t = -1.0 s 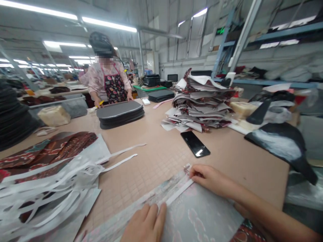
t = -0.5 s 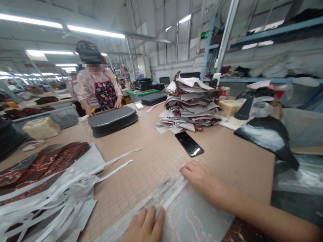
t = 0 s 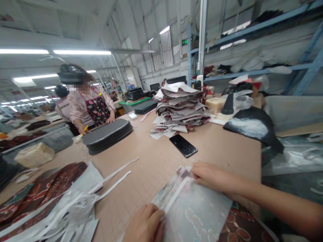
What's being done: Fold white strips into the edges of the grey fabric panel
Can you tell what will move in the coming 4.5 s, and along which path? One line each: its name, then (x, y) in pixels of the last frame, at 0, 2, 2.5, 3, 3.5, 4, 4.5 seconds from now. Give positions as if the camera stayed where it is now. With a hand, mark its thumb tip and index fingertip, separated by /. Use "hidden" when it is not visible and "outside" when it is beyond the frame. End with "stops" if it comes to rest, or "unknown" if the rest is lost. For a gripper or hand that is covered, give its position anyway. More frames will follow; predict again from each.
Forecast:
grey fabric panel: (193, 212) (177, 239) outside outside outside outside outside
white strip: (174, 196) (154, 226) hidden hidden hidden hidden hidden
right hand: (198, 179)/(196, 181) (182, 191)/(181, 197) (177, 214)/(172, 220) outside outside outside outside

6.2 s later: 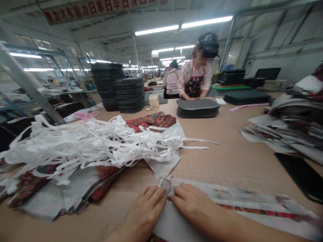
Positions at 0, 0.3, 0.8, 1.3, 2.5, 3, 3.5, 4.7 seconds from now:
grey fabric panel: (222, 223) (230, 226) outside outside outside hidden hidden hidden
white strip: hidden hidden hidden hidden hidden hidden (195, 147) (253, 152)
right hand: (176, 203)/(173, 205) (254, 231)/(243, 223) (314, 222)/(301, 219) (297, 210)/(294, 211) (301, 202)/(298, 204) unknown

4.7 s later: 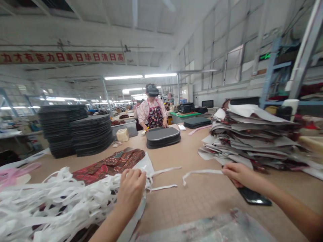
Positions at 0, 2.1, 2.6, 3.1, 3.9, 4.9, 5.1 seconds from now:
grey fabric panel: (207, 232) (207, 232) (207, 232) outside outside outside outside
white strip: (204, 172) outside outside outside outside outside outside
left hand: (144, 178)/(146, 177) outside outside outside outside outside outside

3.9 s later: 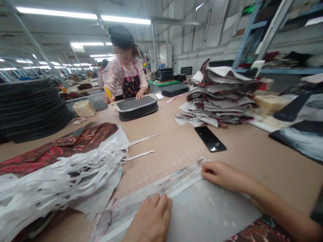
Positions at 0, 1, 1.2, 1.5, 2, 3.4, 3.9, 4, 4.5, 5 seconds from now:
grey fabric panel: (194, 210) (210, 203) (209, 204) (202, 202) (215, 200) (208, 203) (192, 206) (190, 206) (177, 223) (172, 227)
white strip: (174, 192) (187, 183) (186, 184) (180, 188) (188, 182) (183, 182) hidden hidden hidden hidden
left hand: (162, 216)/(170, 201) (173, 199)/(184, 190) (174, 198)/(184, 190) unknown
right hand: (204, 173)/(208, 178) (209, 168)/(210, 171) (208, 168)/(207, 170) (217, 176)/(211, 180) (220, 176)/(220, 175) (211, 179)/(204, 177) (209, 185)/(199, 185) (214, 180)/(204, 181) (173, 211)/(168, 214) (140, 239)/(134, 237)

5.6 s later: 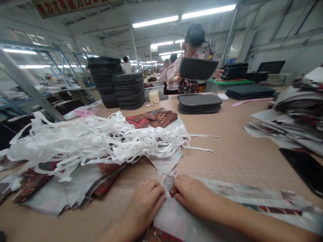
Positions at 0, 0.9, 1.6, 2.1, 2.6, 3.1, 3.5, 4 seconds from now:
grey fabric panel: (222, 222) (221, 217) (215, 217) (215, 216) (214, 215) (213, 214) (237, 223) outside
left hand: (164, 194)/(164, 195) (164, 224)/(172, 219) (163, 192)/(163, 184) (167, 199)/(169, 197) (168, 201)/(170, 198) (168, 202)/(172, 195) (166, 202)/(173, 195) (247, 208)/(251, 207)
right hand: (179, 194)/(176, 195) (180, 189)/(172, 191) (179, 190)/(169, 188) (171, 188)/(169, 190) (171, 185)/(170, 189) (169, 180)/(167, 184) (193, 208)/(188, 205) (322, 227)/(306, 223)

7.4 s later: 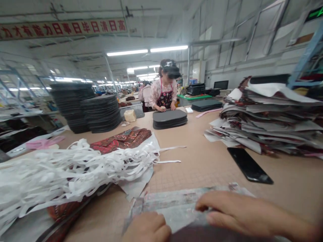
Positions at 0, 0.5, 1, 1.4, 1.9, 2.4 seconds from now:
white strip: (172, 148) (172, 148) (172, 148) (168, 152) (193, 142) (187, 175)
right hand: (209, 220)/(197, 212) (162, 211)/(153, 208) (158, 174)/(151, 177) (163, 149)/(163, 151) (199, 141)/(200, 146) (210, 172)/(211, 178)

